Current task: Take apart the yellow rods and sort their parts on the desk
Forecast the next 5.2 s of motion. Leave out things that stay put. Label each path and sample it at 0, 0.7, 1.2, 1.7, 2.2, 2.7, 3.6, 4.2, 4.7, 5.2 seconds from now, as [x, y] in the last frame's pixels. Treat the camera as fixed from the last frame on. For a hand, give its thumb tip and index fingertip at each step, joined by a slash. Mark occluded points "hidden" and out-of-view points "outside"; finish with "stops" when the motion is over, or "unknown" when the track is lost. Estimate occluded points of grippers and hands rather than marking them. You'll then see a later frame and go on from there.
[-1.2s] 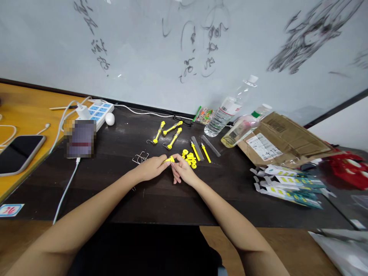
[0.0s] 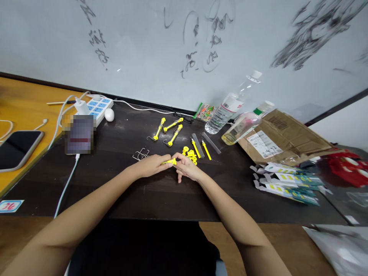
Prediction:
long yellow plastic rod: [168, 162] [169, 159] [168, 160] [167, 156] [166, 160] [168, 171] [167, 169] [167, 163] stops
yellow end cap: [174, 162] [174, 159] [174, 160] [172, 155] [170, 158] [177, 169] [175, 167] [174, 162] [180, 158] [184, 166]
metal wire hook: hidden hidden hidden [175, 169] [177, 168] [167, 153] hidden hidden hidden hidden
clear plastic tube: hidden hidden hidden hidden hidden [169, 171] [167, 169] [167, 163] stops
left hand: [209, 160]/[203, 163] [208, 158]/[204, 159] [208, 158]/[203, 160] [207, 154]/[203, 156] [203, 152]/[203, 153] [207, 171]/[209, 162] [204, 166]/[205, 163] [206, 161]/[211, 152] stops
right hand: [209, 158]/[209, 157] [208, 155]/[209, 155] [208, 156]/[208, 155] [204, 157]/[206, 157] [215, 160]/[211, 157] [207, 148]/[205, 142] [200, 142]/[197, 140] [211, 154]/[211, 154] [218, 150]/[217, 151] [209, 159]/[209, 156]

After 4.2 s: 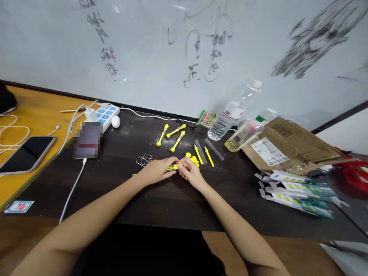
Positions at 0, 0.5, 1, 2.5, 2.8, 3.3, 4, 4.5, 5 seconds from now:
long yellow plastic rod: [170, 168] [170, 166] [170, 169] [164, 157] [160, 159] stops
yellow end cap: [178, 166] [183, 163] [187, 171] [190, 174] [188, 174] [190, 169] hidden hidden hidden
clear plastic tube: [171, 168] [172, 166] [172, 169] [172, 159] stops
left hand: [209, 167]/[213, 157] [209, 165]/[213, 156] [208, 168]/[214, 157] [197, 147]/[195, 146] [194, 141]/[190, 149] [196, 141]/[193, 149] stops
right hand: [213, 160]/[214, 160] [221, 156]/[220, 157] [212, 164]/[212, 162] [219, 157]/[221, 160] [217, 157]/[218, 159] [224, 156]/[223, 154] [237, 153]/[232, 148] [234, 153]/[229, 150] [221, 160]/[219, 158]

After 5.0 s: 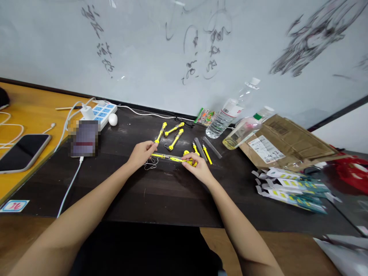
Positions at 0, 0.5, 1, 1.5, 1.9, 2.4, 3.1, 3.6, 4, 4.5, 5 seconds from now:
long yellow plastic rod: [157, 156] [155, 153] [156, 154] [156, 156] [161, 160] [169, 170] [174, 165] [171, 169] [171, 168] [171, 165] [170, 161]
clear plastic tube: [168, 157] [166, 155] [167, 156] [167, 157] [174, 161] [186, 161] [190, 156] [194, 152] [207, 146] [212, 144] [208, 145]
short yellow plastic stem: [176, 159] [175, 157] [175, 158] [175, 159] [185, 162] [194, 157] [196, 153] [194, 152] [193, 155] [186, 156] hidden
left hand: [193, 140]/[191, 148] [191, 138]/[189, 145] [192, 139]/[190, 146] [193, 139]/[191, 147] [199, 144]/[198, 151] [212, 163]/[213, 166] [212, 160]/[212, 163] [212, 156]/[214, 163] [213, 160]/[213, 163] [212, 158]/[213, 161] [210, 156]/[211, 157]
right hand: [219, 158]/[217, 156] [227, 153]/[228, 153] [233, 159]/[232, 159] [232, 153]/[229, 152] [217, 159]/[218, 155] [237, 146]/[234, 146] [228, 150]/[224, 149] [223, 154]/[217, 150] [235, 147]/[230, 147] [251, 144]/[251, 145] [250, 150]/[249, 144]

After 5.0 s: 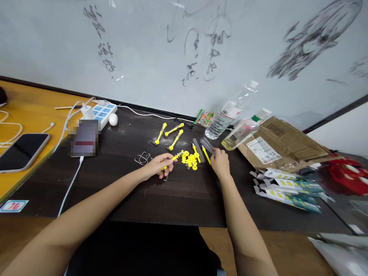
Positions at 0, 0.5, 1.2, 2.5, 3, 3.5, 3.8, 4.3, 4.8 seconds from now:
long yellow plastic rod: [171, 161] [169, 163] [176, 163] [168, 172] [173, 162] [174, 163] hidden hidden hidden
short yellow plastic stem: hidden hidden [186, 157] [188, 161] [180, 162] [178, 163] [179, 164] [181, 167] [180, 168]
left hand: [210, 156]/[212, 157] [209, 152]/[213, 156] [213, 161]/[213, 162] [207, 157]/[206, 161] [211, 159]/[211, 159] [209, 158]/[209, 162] stops
right hand: [249, 151]/[248, 145] [244, 146]/[242, 142] [221, 155]/[218, 154] [220, 157]/[220, 161] [215, 161]/[213, 162] [214, 160]/[212, 162] [215, 160]/[214, 165] [216, 159]/[218, 168] [214, 160]/[216, 168]

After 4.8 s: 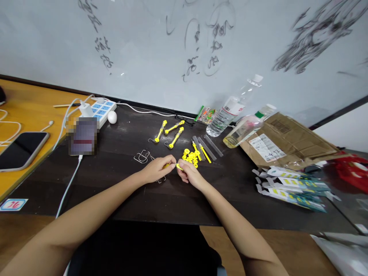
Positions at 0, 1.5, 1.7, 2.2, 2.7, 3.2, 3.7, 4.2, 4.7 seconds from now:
long yellow plastic rod: hidden hidden hidden hidden hidden [171, 164] [168, 169] [181, 152] [170, 157]
short yellow plastic stem: [179, 166] [176, 160] [176, 160] [196, 147] [181, 152] stops
left hand: [211, 161]/[209, 163] [208, 156]/[208, 158] [208, 156]/[207, 158] [209, 156]/[207, 159] [210, 157]/[209, 159] [204, 159]/[210, 156] [211, 158]/[209, 156] [204, 148]/[204, 156] [205, 145]/[205, 149]
right hand: [214, 158]/[216, 167] [214, 160]/[215, 166] [214, 159]/[217, 167] [233, 147]/[231, 154] [224, 150]/[224, 150] [216, 157]/[213, 155] [213, 160]/[214, 156] [231, 147]/[234, 148] [208, 168]/[213, 166]

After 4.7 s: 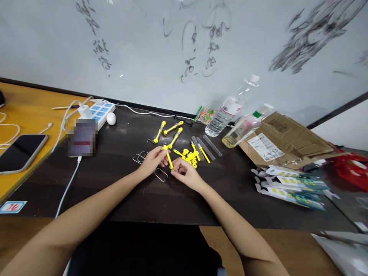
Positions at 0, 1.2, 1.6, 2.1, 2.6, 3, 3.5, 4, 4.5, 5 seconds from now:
long yellow plastic rod: [169, 158] [168, 161] [168, 165] [172, 162] [175, 170] [173, 166] [173, 165] [171, 164] stops
left hand: [203, 146]/[204, 150] [205, 158]/[205, 161] [206, 158]/[204, 165] [208, 160]/[205, 167] [212, 167]/[210, 174] [209, 163]/[208, 169] [208, 163]/[207, 166] [208, 163]/[207, 163] [208, 163]/[208, 161] [207, 162]/[212, 155]
right hand: [207, 168]/[211, 167] [212, 162]/[212, 157] [213, 161]/[209, 160] [210, 164]/[208, 163] [212, 159]/[212, 156] [213, 162]/[210, 159] [212, 158]/[212, 164] [213, 155]/[210, 164] [211, 159]/[212, 163] [209, 162]/[210, 165]

